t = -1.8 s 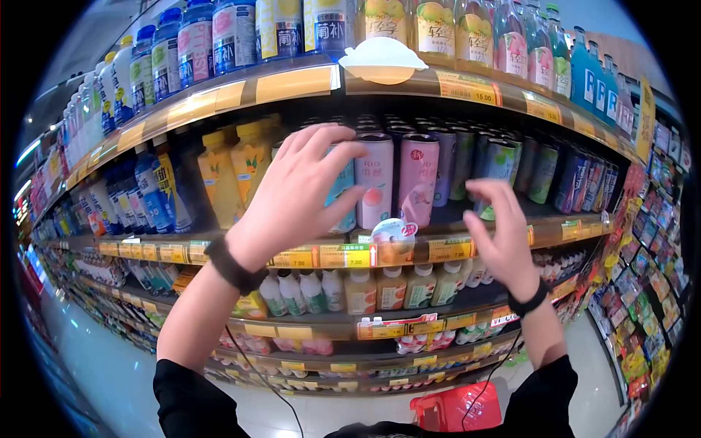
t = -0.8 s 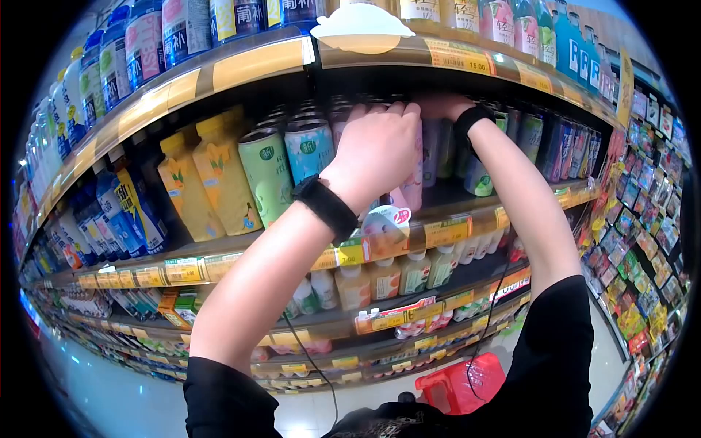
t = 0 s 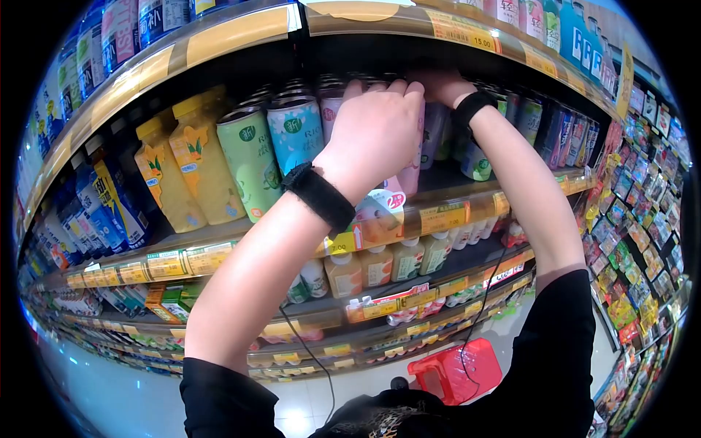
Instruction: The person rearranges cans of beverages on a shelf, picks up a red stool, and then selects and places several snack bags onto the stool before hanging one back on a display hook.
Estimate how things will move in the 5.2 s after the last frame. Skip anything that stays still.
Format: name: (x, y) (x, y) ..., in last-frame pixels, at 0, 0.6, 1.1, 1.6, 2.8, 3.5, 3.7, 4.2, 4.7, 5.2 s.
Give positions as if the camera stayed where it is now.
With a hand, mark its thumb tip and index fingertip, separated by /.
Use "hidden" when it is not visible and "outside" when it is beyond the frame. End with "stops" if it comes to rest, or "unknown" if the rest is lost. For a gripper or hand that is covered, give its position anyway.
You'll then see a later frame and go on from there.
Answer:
right hand: (404, 82)/(401, 72) (414, 91)/(413, 85) (415, 87)/(412, 81) (402, 82)/(406, 79) (420, 88)/(427, 78) (459, 93)/(455, 81) (459, 106)/(459, 93) (459, 107)/(448, 80) (466, 105)/(451, 82) (467, 104)/(454, 83)

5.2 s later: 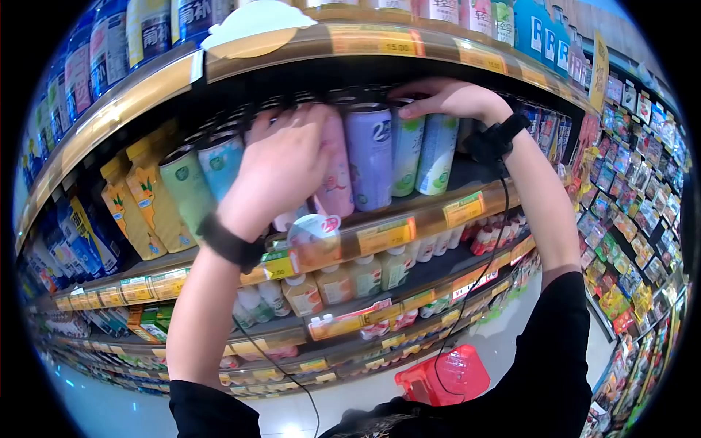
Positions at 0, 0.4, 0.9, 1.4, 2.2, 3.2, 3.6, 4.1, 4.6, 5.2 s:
left hand: (327, 144)/(322, 112) (335, 148)/(333, 112) (328, 148)/(333, 111) (333, 149)/(335, 111) (337, 151)/(334, 110) (338, 155)/(330, 112) (336, 156)/(331, 114) (336, 153)/(329, 111) (332, 156)/(325, 113) (331, 157)/(329, 112)
right hand: (400, 116)/(392, 94) (404, 114)/(392, 103) (451, 102)/(436, 80) (439, 120)/(415, 96) (419, 91)/(409, 83) (422, 91)/(412, 89) (422, 89)/(416, 93) (427, 93)/(421, 101) (430, 74)/(425, 72) (428, 85)/(422, 73)

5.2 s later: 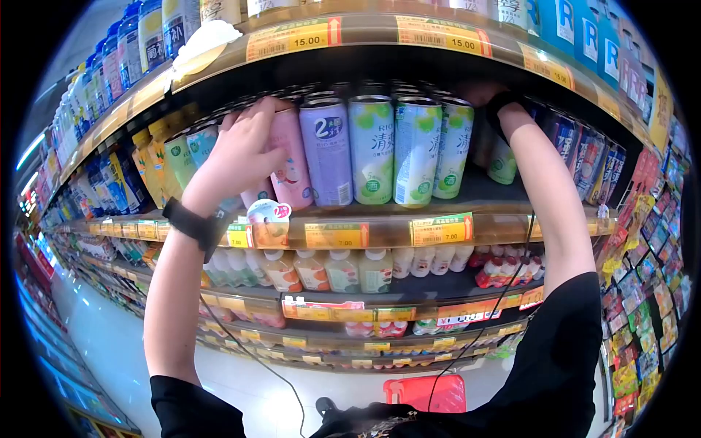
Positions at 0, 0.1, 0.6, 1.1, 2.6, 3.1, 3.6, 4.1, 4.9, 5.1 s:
green apple RIO can: (453, 149) (453, 149) (453, 149) (453, 149) (453, 152) (457, 160) stops
pink and white RIO can: (482, 137) (483, 137) (481, 138) (488, 161) (495, 167) stops
left hand: (276, 150)/(283, 108) (277, 152)/(284, 108) (278, 149)/(283, 106) (279, 150)/(283, 111) (280, 150)/(282, 108) (280, 148)/(282, 109) (298, 127)/(286, 107) (355, 123)/(344, 92) (385, 108)/(368, 98) (378, 103)/(367, 96)
right hand: (445, 83)/(443, 70) (447, 85)/(445, 73) (487, 130)/(471, 105) (484, 116)/(478, 104) (451, 116)/(447, 93) (443, 110)/(448, 100) (430, 123)/(432, 94) (545, 102)/(545, 90) (545, 110)/(540, 100) (549, 103)/(541, 96)

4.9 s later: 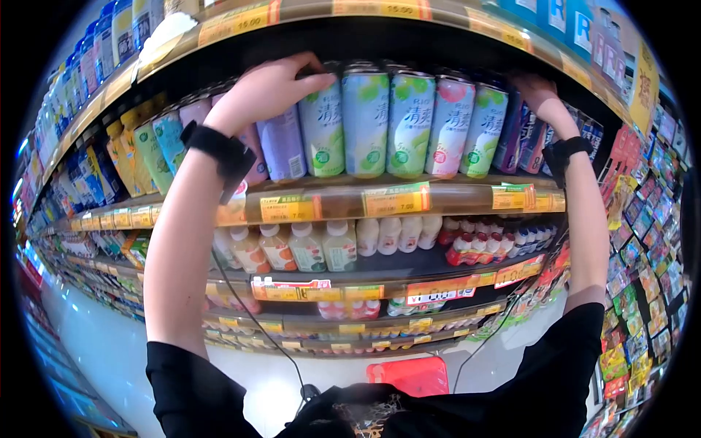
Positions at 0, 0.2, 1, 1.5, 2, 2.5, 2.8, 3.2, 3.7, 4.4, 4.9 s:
left hand: (329, 79)/(317, 73) (324, 76)/(317, 71) (185, 264)/(167, 216) (109, 406)/(92, 382) outside unknown
right hand: (511, 82)/(507, 74) (516, 76)/(509, 70) (511, 200)/(505, 188) (187, 304)/(188, 285) (134, 321)/(135, 319) (87, 334)/(88, 336) (83, 360)/(85, 362) (85, 383)/(87, 385) unknown

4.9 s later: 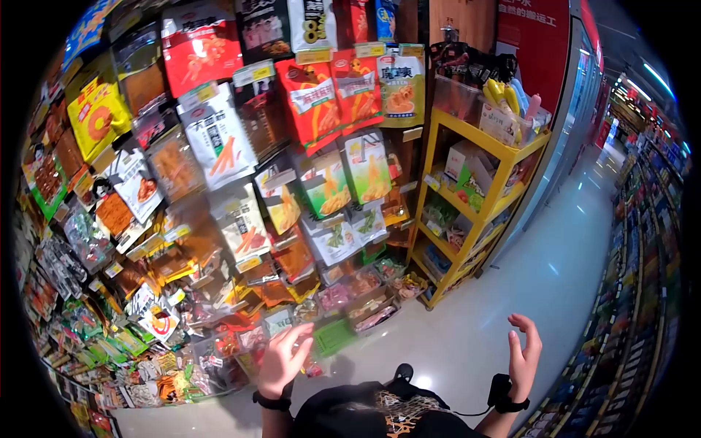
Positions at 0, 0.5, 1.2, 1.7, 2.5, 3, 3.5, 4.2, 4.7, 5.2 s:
white and green snack bag: (368, 166) (368, 166) (368, 166) (368, 166) (374, 175) (371, 224) (365, 371) outside outside outside
left hand: (310, 341)/(309, 326) (383, 271)/(381, 259) (357, 198)/(356, 188) (360, 191)/(351, 188) (374, 206)/(372, 207) (379, 256)/(374, 260) (394, 382)/(370, 388) outside outside outside
right hand: (512, 334)/(515, 320) (516, 267)/(514, 260) (437, 185)/(434, 181) (398, 168)/(393, 164) (392, 182)/(391, 185) (392, 222)/(393, 227) (376, 339)/(372, 345) (308, 433)/(302, 434) outside outside

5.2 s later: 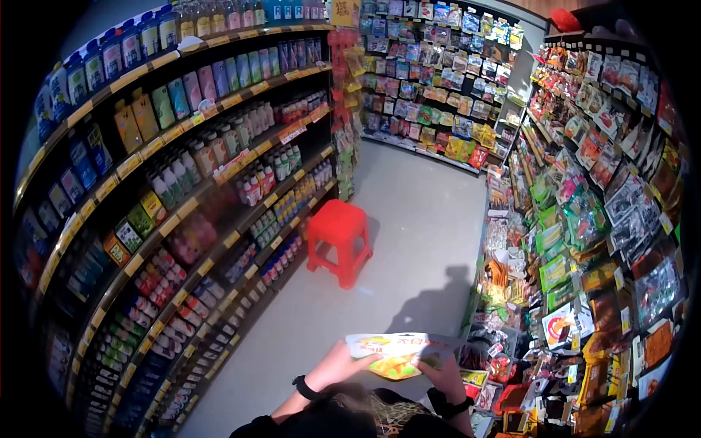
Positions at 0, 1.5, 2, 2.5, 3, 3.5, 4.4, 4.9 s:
white and green snack bag: (400, 355) (361, 188) (354, 170) (336, 175) (336, 189) stops
left hand: (378, 358)/(376, 344) (339, 182)/(339, 181) (340, 157)/(340, 157) (326, 164)/(329, 165) (327, 180)/(331, 180) (327, 182)/(328, 183) (340, 185)/(342, 186) (375, 205)/(379, 206)
right hand: (414, 365)/(422, 351) (379, 178)/(379, 177) (374, 163)/(374, 162) (355, 169)/(353, 171) (347, 184)/(349, 185) (345, 189)/(349, 192) (378, 202)/(380, 205) (389, 255)/(393, 258)

